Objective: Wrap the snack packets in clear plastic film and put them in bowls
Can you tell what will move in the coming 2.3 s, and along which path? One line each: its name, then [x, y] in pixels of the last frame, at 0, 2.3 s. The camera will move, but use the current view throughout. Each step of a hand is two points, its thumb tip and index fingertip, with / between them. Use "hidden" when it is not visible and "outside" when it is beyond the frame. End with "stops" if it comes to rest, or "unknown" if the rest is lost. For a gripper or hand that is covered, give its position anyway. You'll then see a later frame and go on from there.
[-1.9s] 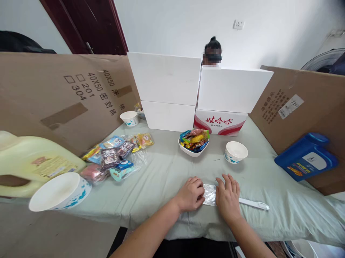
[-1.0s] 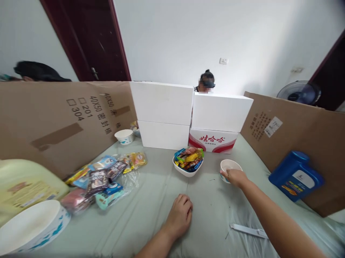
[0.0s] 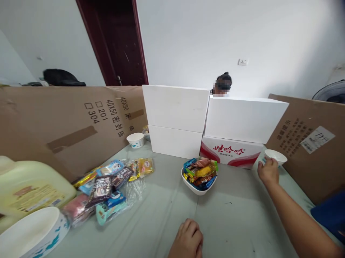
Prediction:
left hand: [193, 246]/[200, 244] [205, 249]/[204, 242]

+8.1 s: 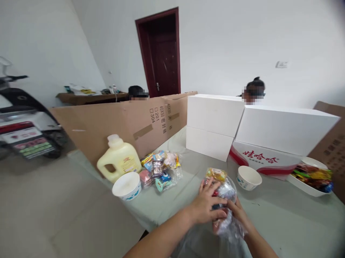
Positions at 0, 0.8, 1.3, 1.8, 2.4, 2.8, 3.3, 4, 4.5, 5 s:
clear plastic bowl: [220, 192] [222, 196] [219, 185] [214, 181] [214, 182] [215, 184] [218, 173] [237, 170] stops
red and white snack packet: [217, 195] [215, 194] [207, 197] [215, 205] [207, 214] [207, 214] [207, 214] [207, 214] [235, 218] [245, 227]
clear plastic film: hidden [215, 197] [207, 199] [215, 206] [207, 213] [207, 213] [207, 213] [207, 213] [234, 216] [244, 225]
yellow wrapped snack packet: [216, 174] [221, 178] [212, 173] [205, 184] [180, 156] stops
golden wrapped snack packet: hidden hidden hidden hidden hidden hidden [187, 178] [184, 174] [182, 172] [182, 172]
white and blue wrapped snack packets: [228, 192] [229, 197] [220, 186] [216, 187] [215, 185] [215, 192] [201, 180] [193, 177] [197, 175] [197, 175]
left hand: [229, 217]/[229, 199] [198, 214]/[200, 209] [217, 191]/[212, 165] [215, 196]/[208, 172] [213, 196]/[213, 171] [218, 200]/[225, 185] [205, 180]/[200, 173] [194, 169]/[189, 159] [211, 188]/[213, 178] [237, 232]/[243, 228]

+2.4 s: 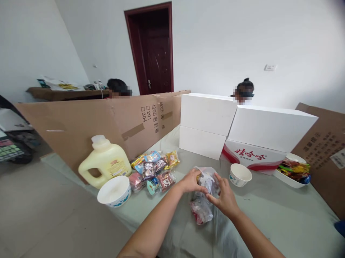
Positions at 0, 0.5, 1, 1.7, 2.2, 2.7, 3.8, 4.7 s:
clear plastic bowl: [208, 182] [209, 184] [212, 173] [230, 169] stops
red and white snack packet: [201, 211] [201, 211] [201, 211] [201, 211] [228, 217] [238, 225] [231, 227] [226, 223]
clear plastic film: [201, 210] [201, 210] [201, 210] [201, 210] [228, 215] [238, 223] [234, 225] [231, 217]
golden wrapped snack packet: hidden hidden [181, 179] [177, 176] [175, 174] stops
white and blue wrapped snack packets: [209, 186] [209, 192] [195, 181] [186, 178] [190, 176] stops
left hand: [207, 196]/[207, 171] [212, 200]/[218, 185] [199, 180]/[193, 174] [187, 170]/[182, 160] [204, 189]/[207, 179] [231, 230]/[236, 226] [219, 214]/[220, 216] [218, 224]/[223, 213]
right hand: [207, 194]/[215, 175] [212, 199]/[220, 178] [219, 179]/[224, 171] [219, 196]/[220, 187] [234, 238]/[220, 218] outside [248, 225]/[243, 219] [242, 226]/[234, 214]

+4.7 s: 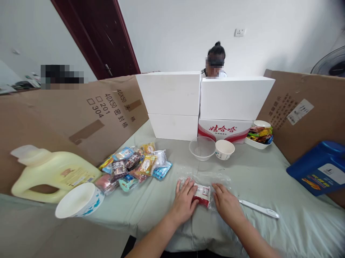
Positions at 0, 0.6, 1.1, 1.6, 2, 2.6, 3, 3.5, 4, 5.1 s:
red and white snack packet: [202, 195] [206, 197] [201, 147] stops
clear plastic film: [205, 189] [206, 198] [209, 200] [205, 203] [202, 200] [202, 205] [205, 207] [199, 206] [199, 206] [206, 212]
left hand: [195, 198]/[199, 188] [197, 209]/[201, 211] [198, 208]/[202, 209] [184, 219]/[180, 213] [179, 192]/[175, 188] [181, 197]/[185, 197] [191, 214]/[196, 190] [180, 179]/[181, 173] [177, 183]/[172, 183] [202, 218]/[205, 198]
right hand: [215, 193]/[210, 185] [211, 192]/[208, 192] [205, 160]/[203, 159] [235, 225]/[230, 223] [225, 202]/[226, 204] [219, 199]/[218, 194] [229, 198]/[227, 191] [223, 196]/[225, 190] [229, 202]/[229, 204] [233, 196]/[231, 193]

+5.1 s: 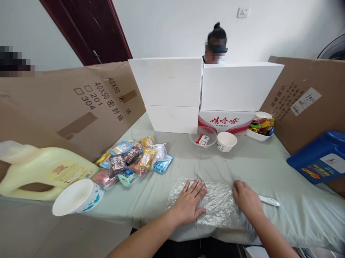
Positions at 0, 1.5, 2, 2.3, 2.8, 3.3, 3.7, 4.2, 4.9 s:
clear plastic film: [209, 204] [205, 193] [205, 192] [204, 192] [215, 208] [221, 208] [217, 197] [217, 199] [219, 199]
left hand: [205, 210]/[208, 190] [181, 182]/[181, 183] [189, 184]/[191, 179] [198, 202]/[198, 183] [220, 213]/[218, 198] [214, 215]/[222, 207] [209, 215]/[218, 204] [211, 204]/[216, 201] [216, 201]/[221, 192]
right hand: [235, 187]/[233, 184] [232, 193]/[232, 195] [219, 197]/[219, 187] [206, 216]/[207, 189] [240, 239]/[235, 231] unknown

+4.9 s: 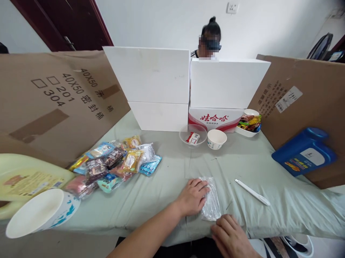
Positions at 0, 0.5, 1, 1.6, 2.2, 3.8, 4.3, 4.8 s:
clear plastic film: [209, 199] [208, 198] [208, 198] [204, 189] [208, 187] hidden hidden hidden
golden wrapped snack packet: [132, 161] [132, 161] [132, 161] [132, 161] [132, 161] [132, 161] [132, 157] [177, 188]
left hand: [206, 200]/[211, 191] [205, 197]/[212, 191] [204, 202]/[207, 197] [195, 192]/[205, 177] [202, 192]/[204, 190] [196, 192]/[199, 188] [134, 159]/[129, 153] [168, 197]/[175, 194]
right hand: [216, 230]/[210, 225] [211, 225]/[205, 220] [209, 224]/[205, 218] [209, 184]/[206, 184] [214, 175]/[213, 177] [208, 138]/[209, 138] unknown

